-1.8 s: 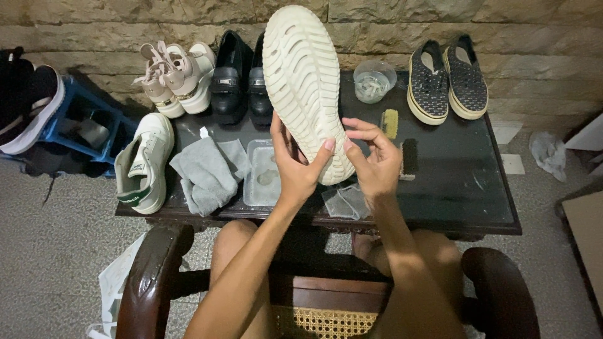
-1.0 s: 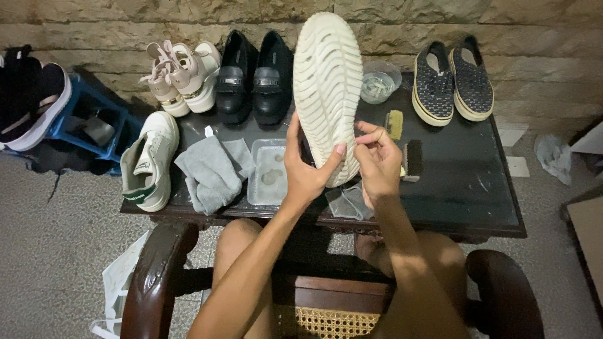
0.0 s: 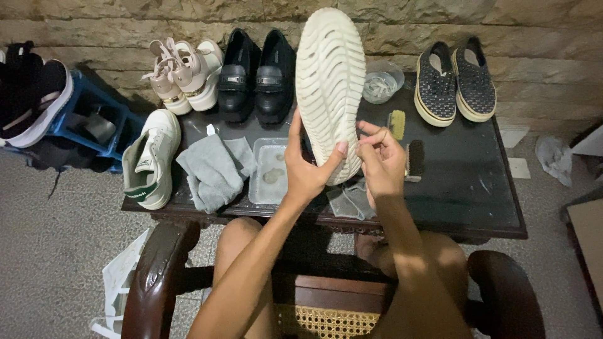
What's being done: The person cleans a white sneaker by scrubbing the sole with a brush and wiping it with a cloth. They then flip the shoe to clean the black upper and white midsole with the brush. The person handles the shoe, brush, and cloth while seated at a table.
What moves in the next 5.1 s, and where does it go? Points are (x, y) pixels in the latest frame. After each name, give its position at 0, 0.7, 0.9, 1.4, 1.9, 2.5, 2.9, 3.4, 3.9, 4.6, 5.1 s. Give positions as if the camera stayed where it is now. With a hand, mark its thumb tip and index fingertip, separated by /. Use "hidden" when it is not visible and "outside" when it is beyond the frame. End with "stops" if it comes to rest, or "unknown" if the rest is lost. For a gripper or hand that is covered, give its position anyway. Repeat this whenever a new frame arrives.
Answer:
black sneaker with white sole: (330, 94) (316, 92) (315, 92) (317, 92) (312, 92) (319, 92) (306, 93) (306, 97) (323, 112) (363, 106) (355, 118)
black-handled brush with pale yellow bristles: hidden hidden hidden hidden hidden hidden (391, 163) (388, 156) (378, 154) (438, 108) (478, 111)
left hand: (344, 146)/(296, 105) (337, 141)/(287, 103) (337, 141)/(288, 105) (339, 142)/(288, 108) (339, 139)/(286, 105) (341, 140)/(291, 104) (325, 133)/(279, 101) (320, 131)/(291, 103) (332, 151)/(306, 122) (349, 154)/(343, 123) (330, 148)/(344, 123)
right hand: (359, 148)/(362, 146) (353, 142)/(355, 140) (351, 143)/(352, 135) (351, 143)/(352, 138) (355, 139)/(354, 133) (392, 130)/(378, 136) (356, 165)/(357, 158) (378, 164)/(386, 142) (373, 168)/(385, 140) (455, 116)/(434, 116) (487, 126)/(459, 98)

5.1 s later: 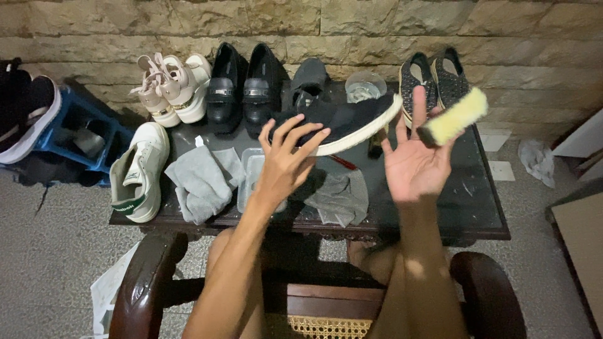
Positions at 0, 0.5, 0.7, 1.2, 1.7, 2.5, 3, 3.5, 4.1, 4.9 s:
black sneaker with white sole: (339, 125) (353, 138) (343, 137) (225, 117) (196, 120) (225, 121) (249, 117) (282, 126) (274, 121) (275, 124)
black-handled brush with pale yellow bristles: (453, 118) (463, 150) (439, 147) (332, 122) (257, 171) (287, 173) (293, 173) (305, 175) (377, 118) (365, 138)
left hand: (317, 155)/(328, 131) (334, 157)/(294, 118) (348, 185)/(314, 132) (208, 127)/(214, 122) (188, 128)/(183, 126) (214, 120)/(208, 119) (240, 122)/(235, 120) (284, 123)/(267, 117) (254, 124)/(268, 116) (264, 120)/(261, 108)
right hand: (462, 131)/(436, 105) (465, 165)/(435, 150) (452, 156)/(418, 158) (333, 126)/(342, 124) (260, 174)/(260, 162) (296, 178)/(289, 161) (296, 178)/(293, 162) (305, 179)/(306, 165) (379, 134)/(402, 100) (343, 150)/(365, 124)

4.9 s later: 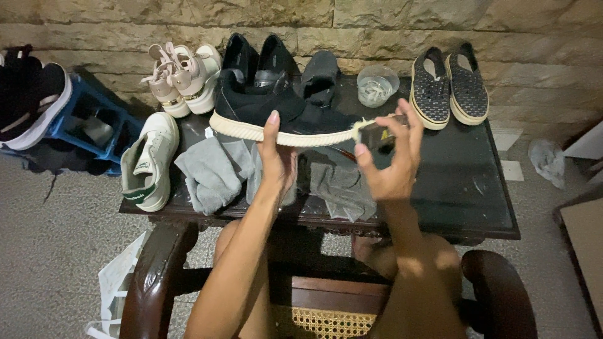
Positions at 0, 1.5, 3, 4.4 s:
black-handled brush with pale yellow bristles: (379, 134) (366, 141) (383, 130) (380, 135)
right hand: (356, 145)/(379, 119) (345, 148)/(364, 125) (360, 133)/(376, 115) (366, 143)/(378, 121)

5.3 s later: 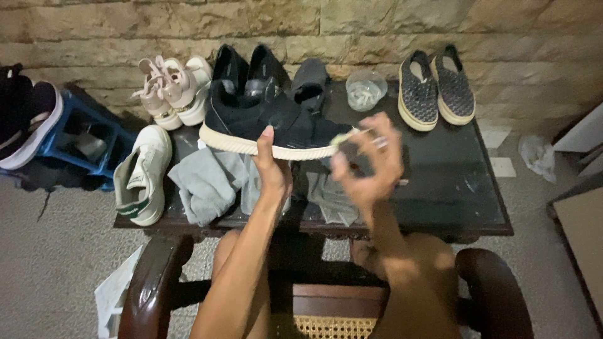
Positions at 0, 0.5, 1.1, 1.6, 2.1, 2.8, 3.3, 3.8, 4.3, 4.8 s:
black sneaker with white sole: (276, 127) (277, 130) (280, 136) (280, 134) (284, 130) (288, 132) (290, 130) stops
black-handled brush with pale yellow bristles: (357, 149) (362, 136) (350, 144) (366, 139) (362, 136) (346, 152) (380, 128) (369, 135) (360, 150) (355, 150)
left hand: (272, 131)/(267, 119) (278, 138)/(260, 130) (285, 139)/(265, 133) (276, 133)/(268, 127) (277, 132)/(275, 132) (278, 129)/(282, 130) (274, 131)/(281, 134) (275, 129)/(282, 130) (279, 129)/(288, 130) (281, 129)/(285, 132)
right hand: (336, 154)/(350, 136) (332, 148)/(349, 132) (330, 148)/(343, 131) (344, 141)/(360, 121) (335, 143)/(357, 128) (335, 157)/(341, 136) (353, 131)/(366, 115) (344, 138)/(358, 122) (341, 145)/(363, 125) (336, 151)/(342, 135)

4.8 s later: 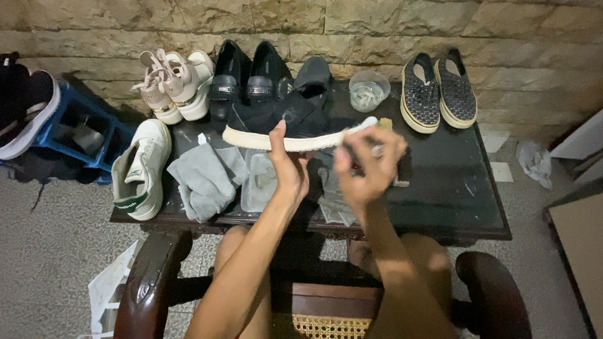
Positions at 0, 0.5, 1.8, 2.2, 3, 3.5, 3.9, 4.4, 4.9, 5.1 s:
black-handled brush with pale yellow bristles: (360, 149) (396, 129) (347, 160) (350, 153) (379, 139) (368, 149) (377, 146) (381, 141) (382, 140) (379, 146)
left hand: (284, 127)/(287, 130) (282, 125)/(289, 128) (293, 124)/(284, 122) (295, 129)/(275, 123) (290, 131)/(278, 122) (283, 126)/(285, 119) (278, 125)/(287, 126) (287, 124)/(289, 122) (284, 123)/(293, 124) (288, 123)/(293, 124)
right hand: (342, 150)/(347, 133) (377, 129)/(384, 115) (324, 155)/(328, 147) (330, 149)/(337, 140) (360, 135)/(365, 125) (353, 142)/(359, 130) (366, 139)/(374, 125) (371, 136)/(374, 124) (370, 137)/(374, 127) (366, 140)/(373, 129)

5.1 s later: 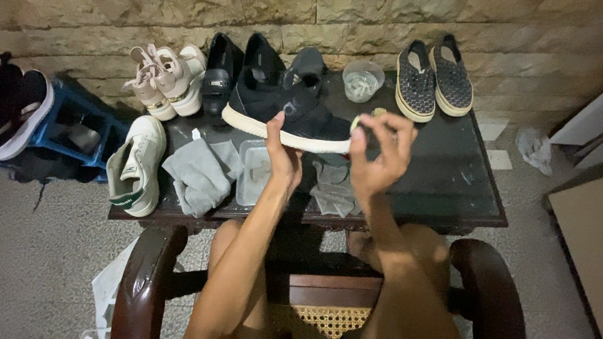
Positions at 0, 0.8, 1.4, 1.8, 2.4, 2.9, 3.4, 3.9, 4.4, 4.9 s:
black-handled brush with pale yellow bristles: (368, 135) (375, 126) (365, 138) (375, 130) (362, 137) (337, 156) (366, 133) (357, 136) (395, 120) (368, 137)
left hand: (281, 114)/(287, 116) (278, 112)/(280, 117) (280, 117)/(287, 121) (280, 113)/(281, 112) (288, 120)/(271, 109) (287, 117)/(276, 110) (279, 115)/(277, 114) (279, 121)/(281, 122) (284, 122)/(288, 123) (284, 117)/(290, 116)
right hand: (355, 129)/(362, 118) (365, 123)/(367, 112) (362, 133)/(368, 120) (355, 127)/(361, 117) (343, 131)/(345, 121) (320, 145)/(324, 139) (339, 132)/(343, 123) (338, 133)/(343, 123) (399, 111)/(406, 99) (358, 137)/(361, 125)

